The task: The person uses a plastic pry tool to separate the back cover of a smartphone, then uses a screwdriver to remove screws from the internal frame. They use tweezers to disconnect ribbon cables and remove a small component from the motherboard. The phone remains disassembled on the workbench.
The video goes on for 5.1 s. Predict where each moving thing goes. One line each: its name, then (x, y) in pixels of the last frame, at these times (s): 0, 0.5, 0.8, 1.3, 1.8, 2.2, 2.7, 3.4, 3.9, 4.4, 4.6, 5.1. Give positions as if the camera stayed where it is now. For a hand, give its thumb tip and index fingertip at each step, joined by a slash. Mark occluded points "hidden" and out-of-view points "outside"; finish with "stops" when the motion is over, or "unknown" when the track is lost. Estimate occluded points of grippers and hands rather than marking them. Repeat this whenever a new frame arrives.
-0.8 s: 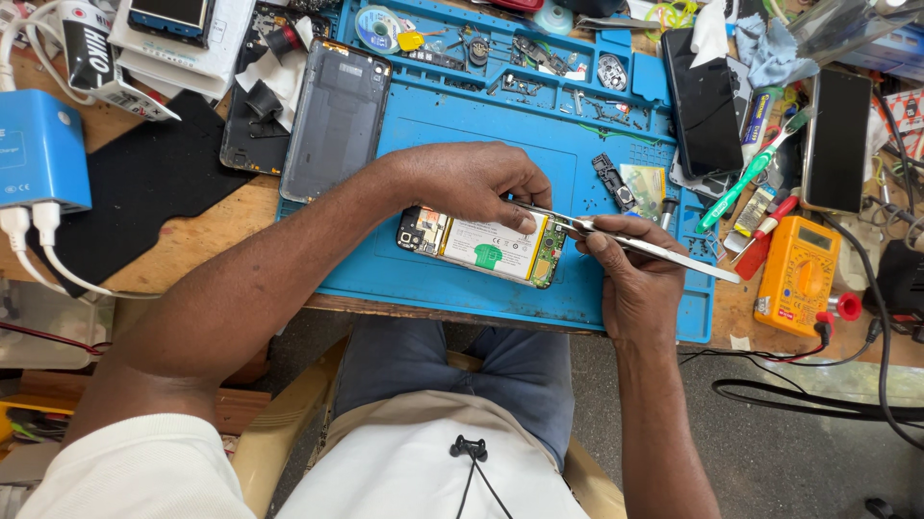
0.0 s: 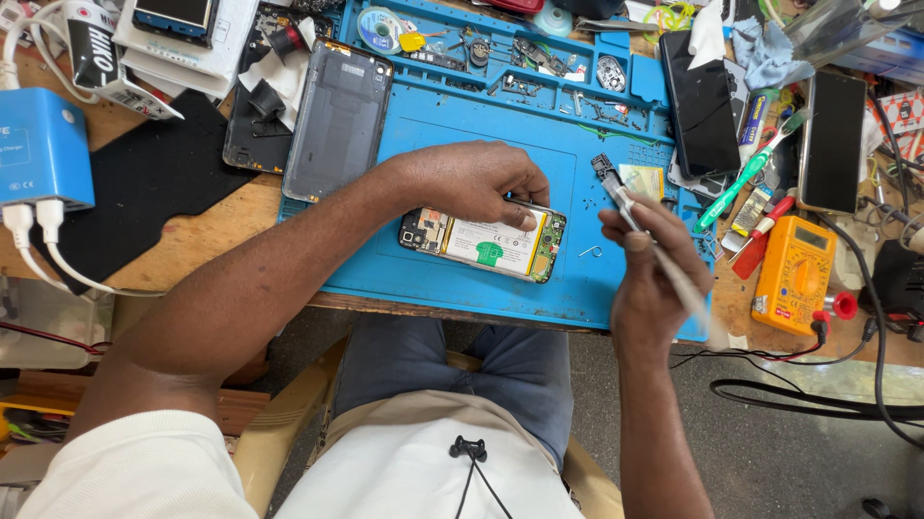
metal tweezers: (667, 264) (597, 260) (602, 236) (643, 293) (641, 290) (650, 269) (656, 275) (658, 290) (660, 283) (644, 273) (636, 278) (591, 276)
left hand: (533, 231)/(539, 214) (534, 234)/(542, 212) (539, 225)/(531, 219) (547, 213)/(539, 217) (548, 213)/(538, 219) (548, 213)/(545, 218) (550, 210)/(564, 199) (528, 209)/(553, 203) (529, 209)/(553, 206) (523, 215)/(539, 200) (528, 217)/(545, 198) (527, 219)/(551, 199)
right hand: (633, 233)/(634, 211) (562, 218)/(566, 212) (568, 191)/(576, 181) (580, 262)/(589, 240) (576, 259)/(587, 239) (592, 251)/(600, 233) (602, 250)/(611, 234) (599, 254)/(613, 236) (600, 241)/(606, 224) (594, 235)/(591, 220) (601, 233)/(601, 200) (560, 242)/(568, 225)

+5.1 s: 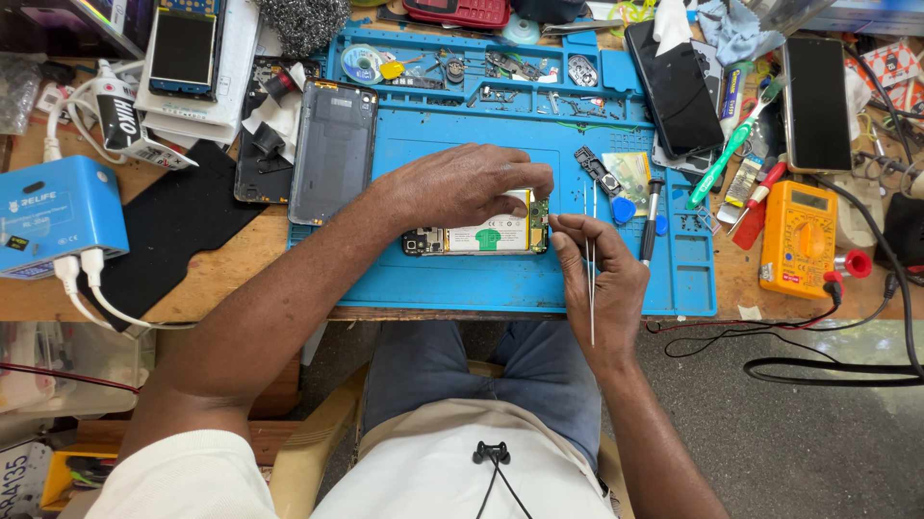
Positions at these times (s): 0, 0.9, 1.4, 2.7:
metal tweezers: (591, 265) (712, 280) (734, 216) (696, 172)
small green circuit board: (540, 221) (667, 252) (657, 247) (657, 247)
yellowish plastic packet: (627, 177) (627, 177) (627, 172) (646, 117)
left hand: (522, 220)/(542, 197) (507, 207)/(513, 168) (622, 184)/(620, 135) (630, 76)/(627, 74)
right hand: (556, 237)/(562, 219) (679, 255)/(699, 243) (737, 237)/(732, 261) (701, 201)/(708, 173)

